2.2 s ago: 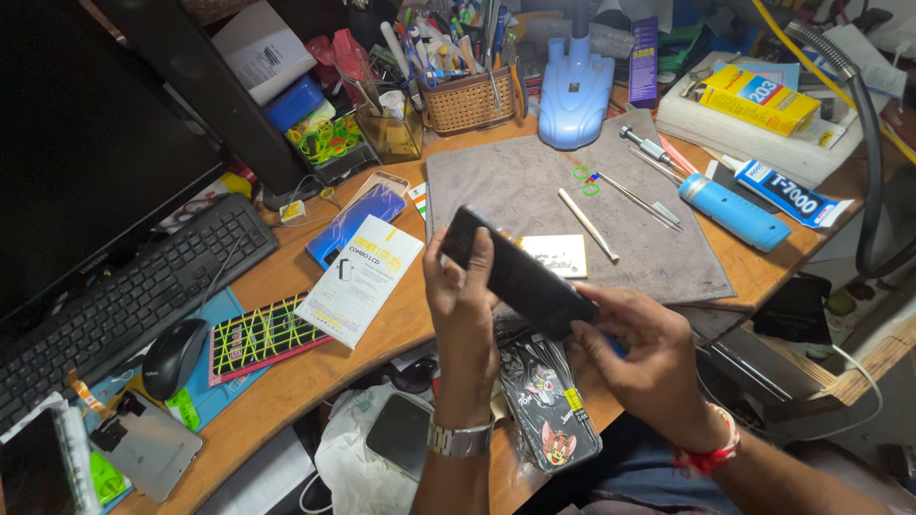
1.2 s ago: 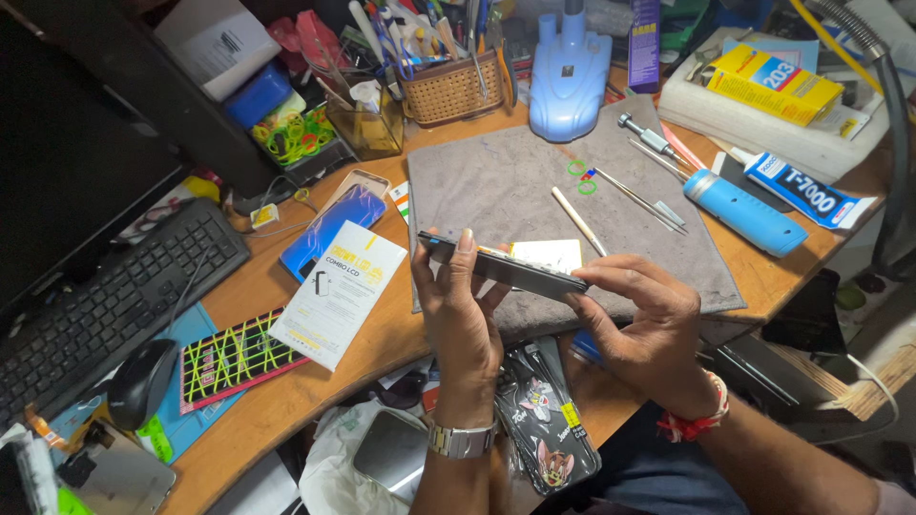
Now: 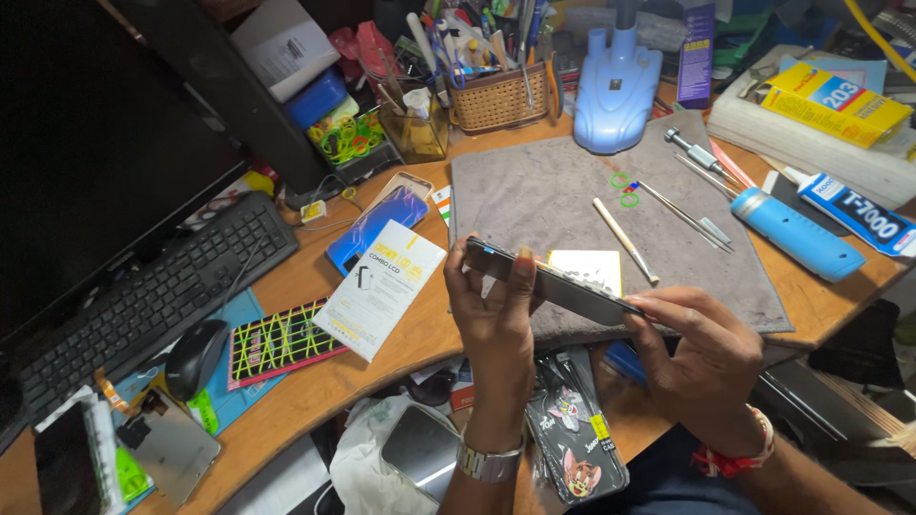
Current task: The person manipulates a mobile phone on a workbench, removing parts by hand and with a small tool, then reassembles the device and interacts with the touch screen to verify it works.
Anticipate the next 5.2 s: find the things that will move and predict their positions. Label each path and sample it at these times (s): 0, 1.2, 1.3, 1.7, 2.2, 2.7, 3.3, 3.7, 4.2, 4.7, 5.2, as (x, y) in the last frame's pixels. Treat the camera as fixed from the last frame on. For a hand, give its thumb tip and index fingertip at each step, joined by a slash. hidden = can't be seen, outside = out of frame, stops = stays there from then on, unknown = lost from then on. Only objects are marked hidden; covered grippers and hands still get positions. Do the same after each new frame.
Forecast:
black smartphone with open back: (552, 283) (572, 321) (569, 319) (567, 322) (594, 341) (598, 350) (626, 387) (623, 400) (584, 348) (563, 332) (560, 310)
left hand: (525, 265)/(479, 236) (499, 304)/(490, 296) (497, 303)/(484, 294) (498, 308)/(486, 297) (518, 341)/(510, 312) (509, 344)/(510, 327) (540, 373)/(518, 334) (580, 385)/(583, 384) (551, 325)/(559, 319) (526, 301)/(534, 305) (527, 286)/(545, 299)
right hand: (630, 314)/(637, 298) (659, 333)/(664, 308) (651, 330)/(656, 302) (647, 317)/(655, 302) (682, 317)/(684, 301) (685, 342)/(682, 321) (687, 387)/(684, 370) (674, 406)/(662, 394) (604, 324)/(585, 314) (569, 364)/(605, 293) (601, 367)/(583, 332)

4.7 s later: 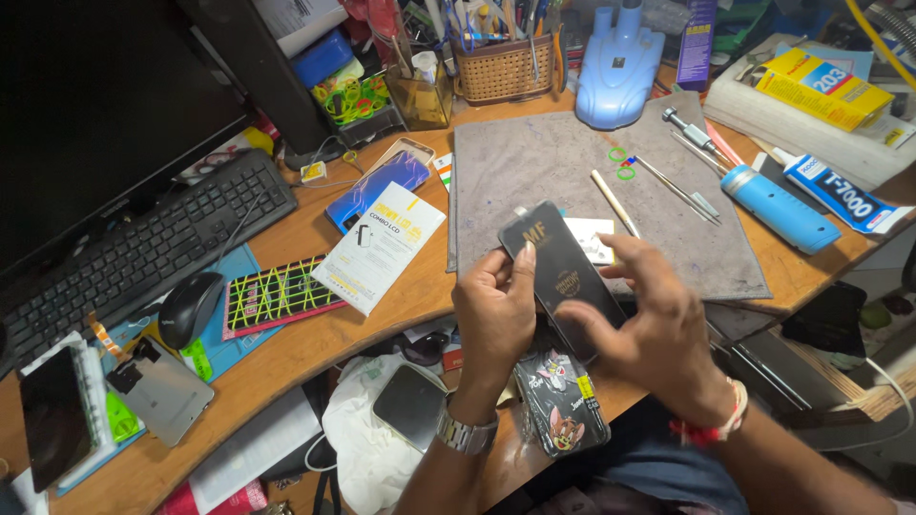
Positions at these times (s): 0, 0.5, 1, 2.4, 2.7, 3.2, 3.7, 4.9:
black smartphone with open back: (564, 280) (562, 259) (550, 269) (548, 244) (517, 265) (505, 271) (509, 282) (514, 282)
left hand: (530, 248)/(537, 255) (532, 231)/(548, 249) (565, 267)/(483, 215) (488, 247)/(465, 221) (452, 264)/(511, 205) (427, 269)/(504, 218) (457, 301)/(514, 227) (432, 281)/(524, 225)
right hand: (569, 310)/(607, 242) (598, 314)/(582, 284) (598, 339)/(574, 292) (632, 289)/(617, 270) (603, 317)/(577, 310) (605, 314)/(605, 300) (590, 316)/(593, 298) (597, 310)/(593, 291)

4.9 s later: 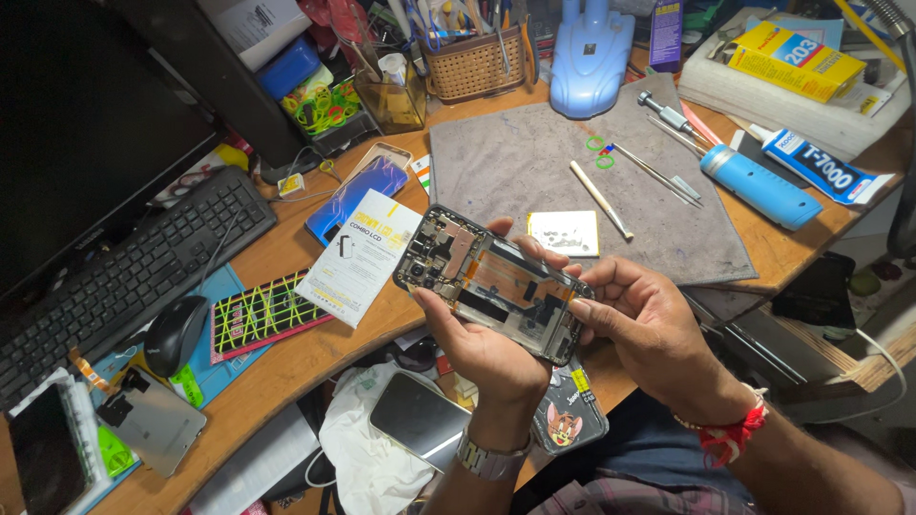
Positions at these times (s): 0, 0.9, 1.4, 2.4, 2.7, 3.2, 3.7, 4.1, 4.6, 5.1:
black smartphone with open back: (492, 283) (471, 232) (478, 236) (484, 237) stops
white and yellow phone battery: (563, 233) (544, 234) (514, 232) stops
left hand: (407, 289)/(498, 225) (394, 209)/(485, 188) (403, 213)/(498, 195) (408, 221)/(473, 188) (413, 216)/(480, 190) (420, 218)/(492, 195) (414, 215)/(495, 196) (418, 216)/(498, 200) stops
right hand: (579, 304)/(574, 286) (558, 245)/(547, 198) (482, 201)/(491, 151) (461, 219)/(467, 169) (457, 217)/(464, 166) (464, 218)/(472, 169) (467, 211)/(471, 165) (472, 219)/(478, 170) (470, 219)/(479, 169) (465, 216)/(477, 166)

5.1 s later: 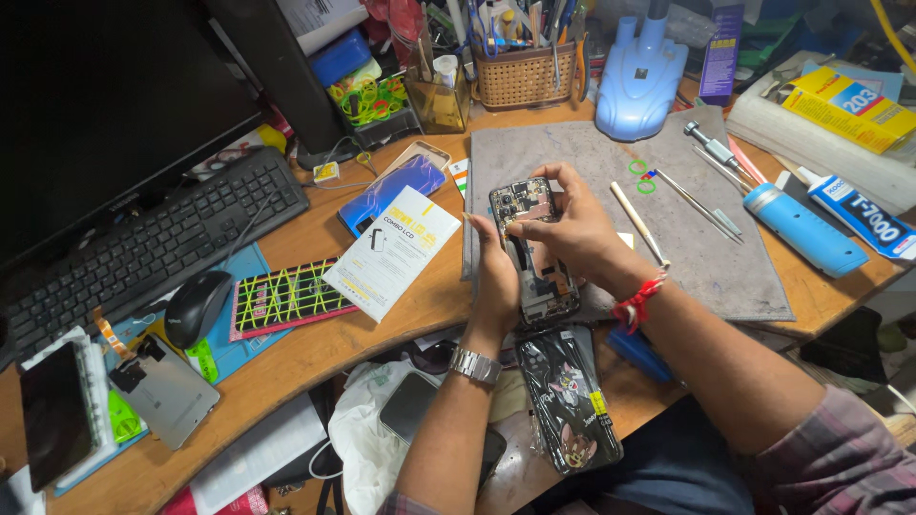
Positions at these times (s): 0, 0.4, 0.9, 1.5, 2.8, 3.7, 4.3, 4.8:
black smartphone with open back: (534, 249) (536, 250) (530, 251) (525, 243) (516, 246) (514, 246) (511, 249) (524, 250)
white and yellow phone battery: (620, 243) (620, 243) (620, 243) (606, 272) (547, 271) (546, 280) (542, 282) (553, 280)
left hand: (470, 219)/(544, 207) (468, 219)/(547, 204) (466, 222)/(537, 208) (540, 247)/(545, 211) (448, 232)/(511, 203) (449, 230)/(530, 210) (453, 226)/(531, 212) (525, 238)/(542, 211)
right hand: (513, 225)/(529, 176) (516, 224)/(533, 178) (509, 231)/(523, 185) (612, 281)/(618, 221) (559, 261)/(555, 251) (551, 265)/(561, 246) (533, 308)/(545, 261) (562, 254)/(572, 226)

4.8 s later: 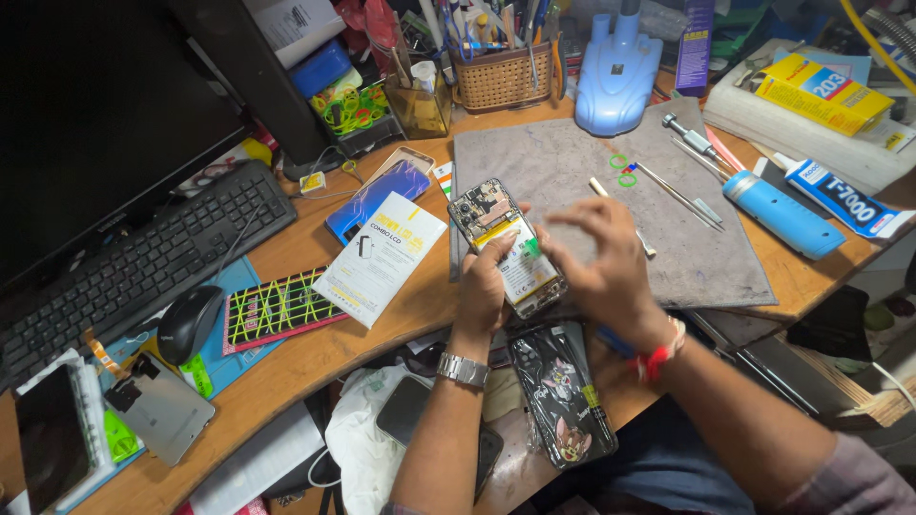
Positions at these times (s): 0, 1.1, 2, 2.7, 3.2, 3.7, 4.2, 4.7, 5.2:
black smartphone with open back: (507, 248) (514, 251) (515, 253) stops
left hand: (506, 235)/(523, 209) (515, 238)/(540, 230) (516, 240)/(542, 231) (518, 242)/(545, 233) (519, 244)/(544, 230) (523, 244)/(548, 243) (523, 243)/(540, 241) (525, 244)/(544, 241) (521, 239)/(548, 232)
right hand: (543, 249)/(551, 221) (514, 214)/(513, 198) (521, 216)/(515, 202) (534, 208)/(521, 197) (528, 219)/(522, 200) (536, 214)/(521, 204) (533, 217)/(519, 204) (532, 219)/(525, 208) (534, 214)/(519, 184)

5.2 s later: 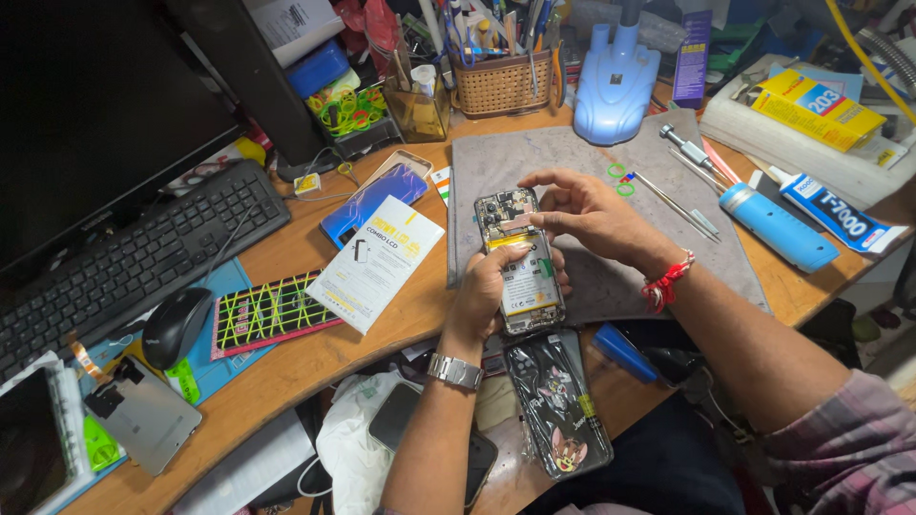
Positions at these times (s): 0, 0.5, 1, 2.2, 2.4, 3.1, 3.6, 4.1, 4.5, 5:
black smartphone with open back: (520, 260) (523, 260) (519, 261) (547, 233) (551, 234) (535, 251) (541, 250) (561, 256) (552, 269) (544, 269)
left hand: (519, 246)/(546, 239) (524, 248)/(552, 247) (519, 247)/(548, 245) (514, 220)/(519, 220) (542, 225)/(482, 224) (547, 237)/(467, 218) (561, 244)/(466, 219) (593, 272)/(477, 207) (600, 300)/(483, 212) (591, 300)/(478, 213)
right hand: (533, 221)/(517, 190) (532, 228)/(523, 190) (533, 225)/(523, 188) (573, 253)/(577, 237) (579, 260)/(581, 247) (603, 284)/(594, 251) (602, 292)/(608, 245) (595, 290)/(592, 265) (596, 278)/(572, 268) (579, 280)/(561, 277)

